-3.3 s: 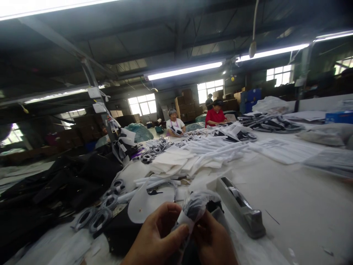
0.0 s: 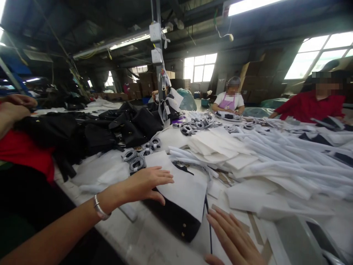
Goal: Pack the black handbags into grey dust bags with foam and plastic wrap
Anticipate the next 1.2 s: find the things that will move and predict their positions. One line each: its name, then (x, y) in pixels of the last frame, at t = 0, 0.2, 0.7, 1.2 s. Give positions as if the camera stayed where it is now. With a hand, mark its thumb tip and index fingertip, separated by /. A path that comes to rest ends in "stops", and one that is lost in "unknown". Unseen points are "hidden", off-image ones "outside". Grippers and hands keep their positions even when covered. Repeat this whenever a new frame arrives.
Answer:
black handbag with pale protective sheet: (174, 195) (164, 191) (171, 218) (175, 214)
left hand: (164, 205)/(176, 183) (149, 205)/(167, 181) (163, 254)/(176, 223) (173, 244)/(178, 222)
right hand: (214, 250)/(210, 221) (183, 221)/(181, 194) (219, 259)/(197, 237) (198, 262)/(187, 220)

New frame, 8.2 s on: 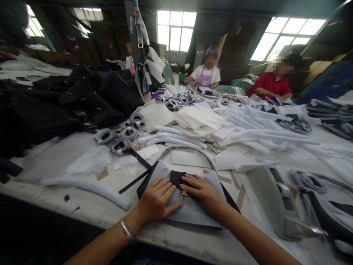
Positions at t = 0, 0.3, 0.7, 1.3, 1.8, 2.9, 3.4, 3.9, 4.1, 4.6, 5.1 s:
black handbag with pale protective sheet: (185, 196) (180, 193) (177, 192) (176, 194) (180, 193) (176, 187) (172, 186) (174, 186) (177, 189) (181, 187) (182, 186)
rectangular white foam pad: (233, 160) (233, 160) (233, 160) (233, 160) (233, 160) (233, 160) (233, 160) (231, 161) (232, 153) (181, 194) (179, 191)
left hand: (181, 203)/(180, 189) (180, 199)/(186, 189) (183, 204)/(189, 203) (183, 210)/(189, 205) (179, 212)/(187, 204) (179, 214)/(192, 207) (179, 211)/(193, 207) (182, 215)/(191, 207) (180, 213)/(193, 208) (184, 215)/(194, 208) (184, 218)/(191, 211)
right hand: (194, 191)/(179, 186) (191, 194)/(179, 187) (197, 191)/(180, 183) (198, 193)/(180, 186) (182, 197)/(183, 200) (197, 209)/(194, 189) (199, 223)/(195, 203) (226, 159)/(226, 153) (231, 151)/(232, 148) (184, 189)/(174, 179) (187, 208)/(179, 191)

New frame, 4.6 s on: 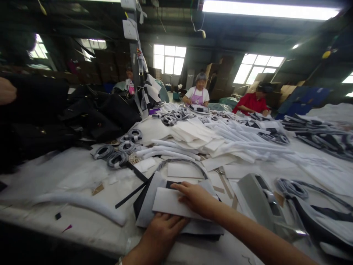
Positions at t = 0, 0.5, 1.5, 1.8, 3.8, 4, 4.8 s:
black handbag with pale protective sheet: (178, 204) (179, 202) (171, 199) (171, 199) (171, 199) hidden hidden
white foam tube: hidden hidden hidden hidden (240, 135) (205, 134) outside
white foam tube: hidden hidden hidden hidden (239, 131) (214, 125) (212, 237)
left hand: (180, 227)/(190, 218) (181, 230)/(188, 222) (182, 228)/(187, 207) (182, 227)/(183, 205) unknown
right hand: (179, 199)/(171, 189) (183, 218)/(175, 201) (181, 222)/(177, 211) (184, 222)/(175, 215) (244, 140)/(245, 135) (254, 152)/(253, 145) outside

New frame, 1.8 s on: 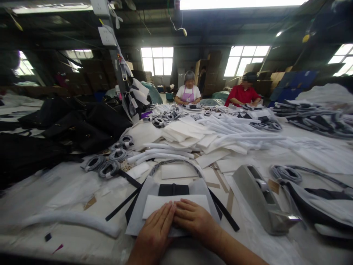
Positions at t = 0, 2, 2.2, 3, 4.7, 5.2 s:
black handbag with pale protective sheet: (172, 206) (172, 206) hidden hidden (170, 199) (172, 200)
white foam tube: hidden (229, 129) (193, 132) outside (179, 197) (179, 193)
white foam tube: hidden (228, 127) (193, 125) (188, 219) (222, 162) (215, 135)
right hand: (176, 225)/(167, 219) (234, 132)/(235, 128) (242, 144)/(241, 136) outside (222, 162)/(209, 165) (215, 134)/(206, 135)

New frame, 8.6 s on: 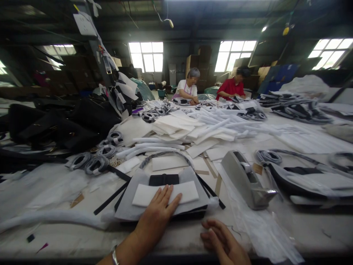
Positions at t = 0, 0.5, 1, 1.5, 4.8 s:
black handbag with pale protective sheet: (164, 195) (157, 196) (154, 193) (153, 191) hidden
rectangular white foam pad: (165, 194) (159, 193) (154, 191) (151, 189) hidden
left hand: (168, 206)/(181, 195) (172, 211)/(182, 194) (161, 202)/(175, 189) (156, 199)/(169, 182) unknown
right hand: (209, 232)/(206, 223) (190, 227)/(196, 225) (216, 225)/(209, 210) (249, 207)/(247, 211) (191, 163)/(192, 161)

